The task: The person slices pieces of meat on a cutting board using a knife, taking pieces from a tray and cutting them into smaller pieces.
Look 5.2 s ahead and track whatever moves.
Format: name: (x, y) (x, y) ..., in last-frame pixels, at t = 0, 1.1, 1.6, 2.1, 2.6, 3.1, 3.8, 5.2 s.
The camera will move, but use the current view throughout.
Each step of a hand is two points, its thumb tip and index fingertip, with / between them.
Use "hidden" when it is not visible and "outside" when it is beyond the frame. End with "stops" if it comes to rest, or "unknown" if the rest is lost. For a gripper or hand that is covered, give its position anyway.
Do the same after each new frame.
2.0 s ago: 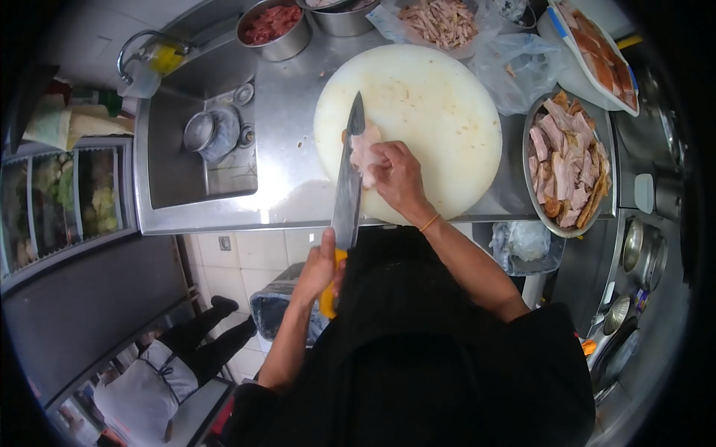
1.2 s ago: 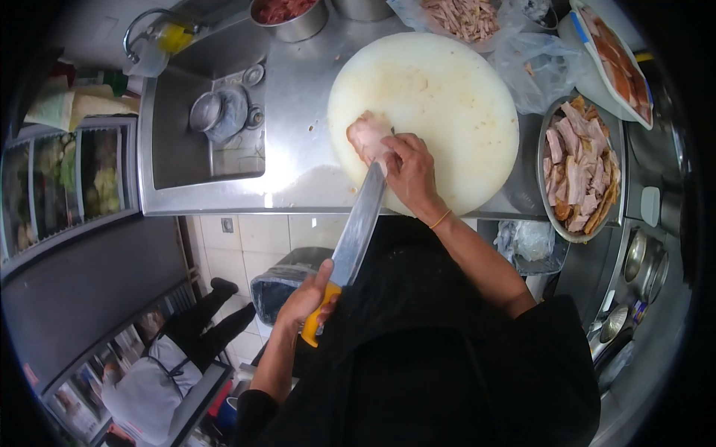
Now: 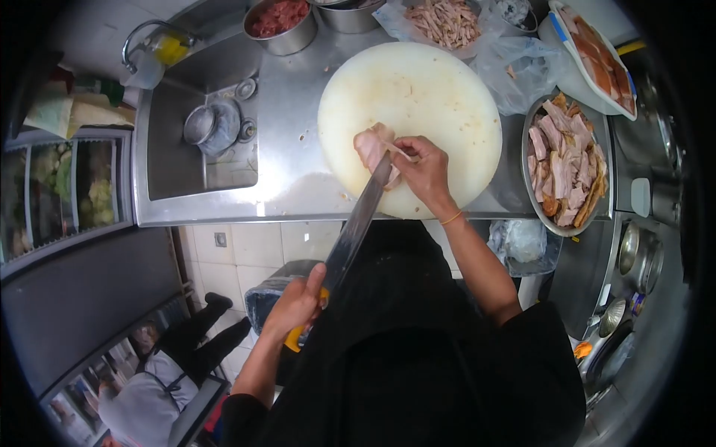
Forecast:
yellow-handled knife: (348, 245) (383, 195) (376, 194) (351, 221) (371, 198) (344, 221) (361, 210) (348, 192)
pork piece with brown skin: (377, 152) (414, 140) (407, 146) (421, 129) (416, 128) (404, 165) (397, 166) (404, 173)
left hand: (321, 262)/(316, 308) (364, 229)/(350, 255) (356, 231)/(341, 258) (317, 247)/(309, 293) (348, 209)/(340, 250) (313, 237)/(312, 280) (342, 209)/(324, 246) (312, 223)/(310, 265)
right hand: (395, 153)/(396, 144) (411, 147)/(418, 138) (408, 153)/(411, 150) (446, 141)/(447, 153) (422, 141)/(438, 152) (421, 174)/(427, 182) (425, 191)/(422, 185) (482, 161)/(486, 157)

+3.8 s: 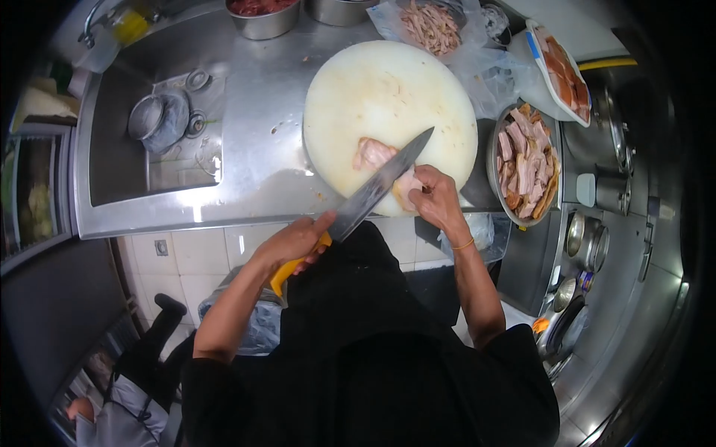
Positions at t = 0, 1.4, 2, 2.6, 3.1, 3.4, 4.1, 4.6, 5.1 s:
yellow-handled knife: (356, 209) (343, 191) (365, 202) (364, 214) (347, 186) (322, 193) (348, 200) (352, 207) (357, 220)
pork piece with brown skin: (383, 164) (389, 171) (382, 168) (370, 159) (363, 161) (462, 85) (505, 92) stops
pale pink pork slice: hidden (452, 158) (445, 140) (445, 140) (445, 140) (445, 140) (433, 129) (410, 173) (405, 174)
left hand: (337, 209)/(315, 249) (309, 226)/(304, 273) (351, 249)/(334, 277) (354, 257)/(338, 283) (347, 236)/(345, 276) (318, 241)/(327, 272) (333, 243)/(327, 280) (333, 254)/(319, 289) (336, 270)/(316, 295)
right hand: (415, 189)/(411, 183) (463, 162)/(465, 158) (396, 172)/(404, 167) (408, 173)/(416, 164) (366, 169)/(362, 164) (460, 99)/(464, 91) (433, 143)/(435, 134) (420, 171)/(421, 158) (413, 169)/(413, 162)

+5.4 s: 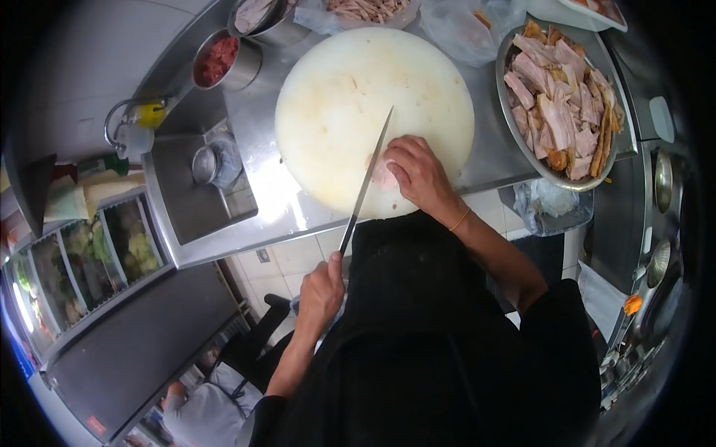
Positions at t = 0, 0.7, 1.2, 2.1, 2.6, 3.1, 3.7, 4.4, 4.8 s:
yellow-handled knife: (357, 209) (364, 217) (366, 204) (377, 202) (377, 211) (375, 223) (317, 237) (345, 181) (336, 93)
pale pink pork slice: (384, 173) (386, 170) (387, 166) (389, 162) (391, 160) (391, 160) (360, 153) (361, 88) outside
left hand: (335, 261)/(337, 279) (340, 271)/(339, 290) (341, 263)/(340, 283) (354, 254)/(347, 273) (360, 267)/(350, 280) (356, 275)/(347, 288) (293, 265)/(307, 298) (318, 209)/(331, 249) (312, 115)/(333, 160)
right hand: (393, 167)/(390, 158) (403, 162)/(396, 154) (407, 165)/(403, 156) (412, 165)/(408, 156) (414, 164)/(412, 158) (416, 167)/(413, 160) (377, 141)/(366, 123) (361, 101)/(358, 79) outside

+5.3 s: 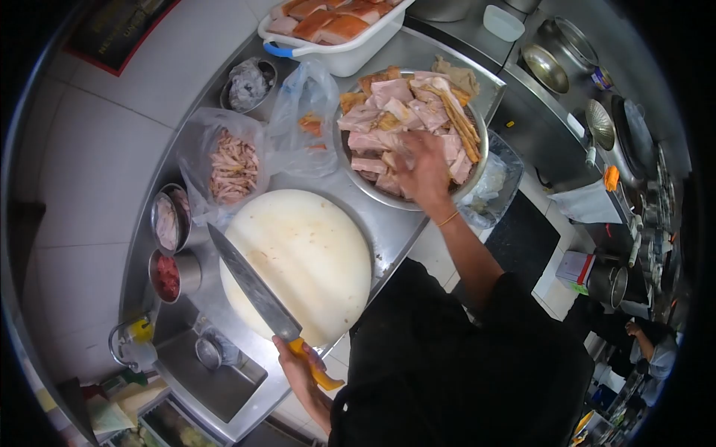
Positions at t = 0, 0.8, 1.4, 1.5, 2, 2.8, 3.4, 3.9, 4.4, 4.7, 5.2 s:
yellow-handled knife: (272, 310) (274, 326) (288, 338) (297, 340) (329, 349) (333, 352) (343, 361) (343, 362) (342, 358) (332, 335) (333, 334)
small pink pork slice: hidden (451, 137) (335, 243) (319, 290) (322, 308) (319, 310) stops
left hand: (270, 338)/(303, 346) (274, 351)/(307, 356) (291, 368)/(322, 381) (302, 375)/(330, 388) (335, 390)/(350, 402) (340, 395)/(352, 404) (348, 402)/(359, 412) (349, 405)/(359, 414) (347, 401)/(358, 411) (337, 375)/(348, 388) (334, 374)/(348, 387)
right hand: (399, 152)/(403, 135) (451, 150)/(444, 133) (344, 243)/(343, 236) (324, 293)/(318, 287) (331, 307)/(317, 303) (333, 307)/(321, 303) (337, 304)/(323, 303) (336, 304)/(327, 303) (332, 302)/(327, 301) stops

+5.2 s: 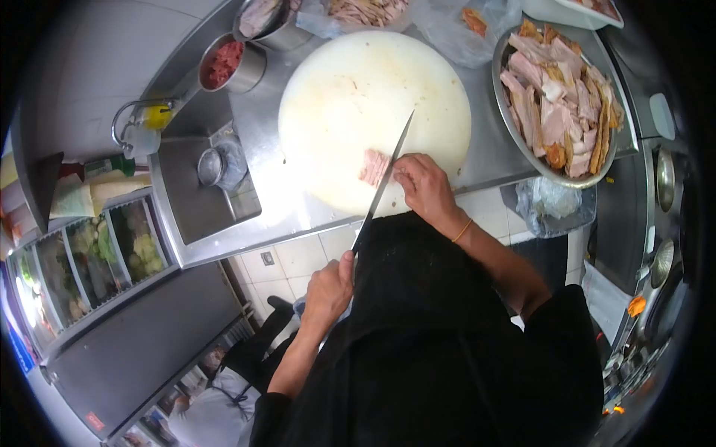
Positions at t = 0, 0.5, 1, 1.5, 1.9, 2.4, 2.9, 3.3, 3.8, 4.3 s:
yellow-handled knife: (371, 210) (320, 244) (344, 206) (325, 128) (330, 156) (341, 163) (328, 199) (345, 219) (343, 247) (353, 216)
small pink pork slice: (377, 169) (357, 163) (360, 122) outside hidden hidden hidden hidden hidden hidden
flat rectangular pork slice: (555, 122) (555, 122) (555, 122) (555, 122) (557, 119) (547, 125) (394, 151) (382, 177) (376, 175) (369, 169)
left hand: (346, 253)/(343, 276) (299, 271)/(312, 304) (318, 231)/(330, 268) (301, 163)/(325, 202) (312, 186)/(334, 217) (318, 192)/(341, 225) (309, 238)/(326, 273) (322, 268)/(327, 289) (324, 291)/(325, 312) (333, 269)/(336, 289)
right hand: (401, 173)/(399, 167) (366, 155)/(363, 142) (360, 132)/(361, 118) outside (559, 125)/(570, 104) (548, 130)/(557, 117) (402, 165)/(395, 150) (394, 169)/(393, 146) (385, 171)/(378, 155) (386, 173)/(382, 159)

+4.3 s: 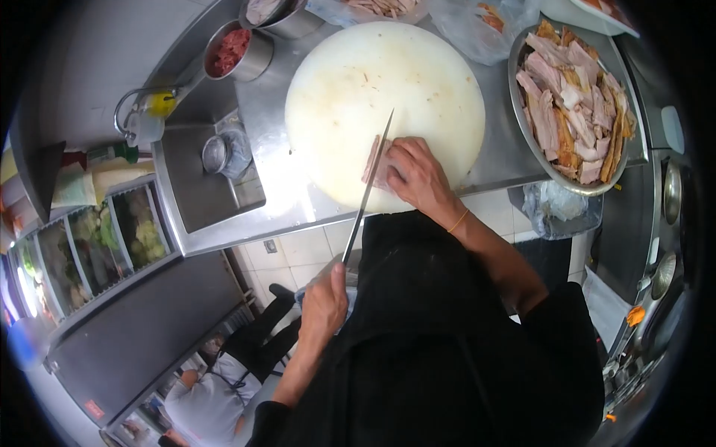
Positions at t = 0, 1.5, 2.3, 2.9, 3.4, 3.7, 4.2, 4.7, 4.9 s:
yellow-handled knife: (360, 212) (376, 213) (382, 201) (386, 216) (374, 182) (322, 229) (352, 218) (347, 100) (351, 137)
flat rectangular pork slice: (378, 164) (385, 160) (390, 162) (389, 160) (387, 161) (373, 154) (380, 132) outside hidden
left hand: (338, 266)/(340, 285) (361, 263)/(358, 281) (363, 256)/(363, 279) (362, 271)/(363, 292) (350, 234)/(357, 271) (298, 257)/(313, 291) (326, 240)/(331, 276) (319, 122)/(339, 172) (322, 174)/(344, 218)
right hand: (396, 169)/(392, 154) (402, 175)/(400, 161) (415, 173)/(411, 163) (418, 172)/(414, 165) (420, 173)/(409, 151) (380, 133)/(372, 119) (375, 148)/(379, 115) outside (415, 0)/outside

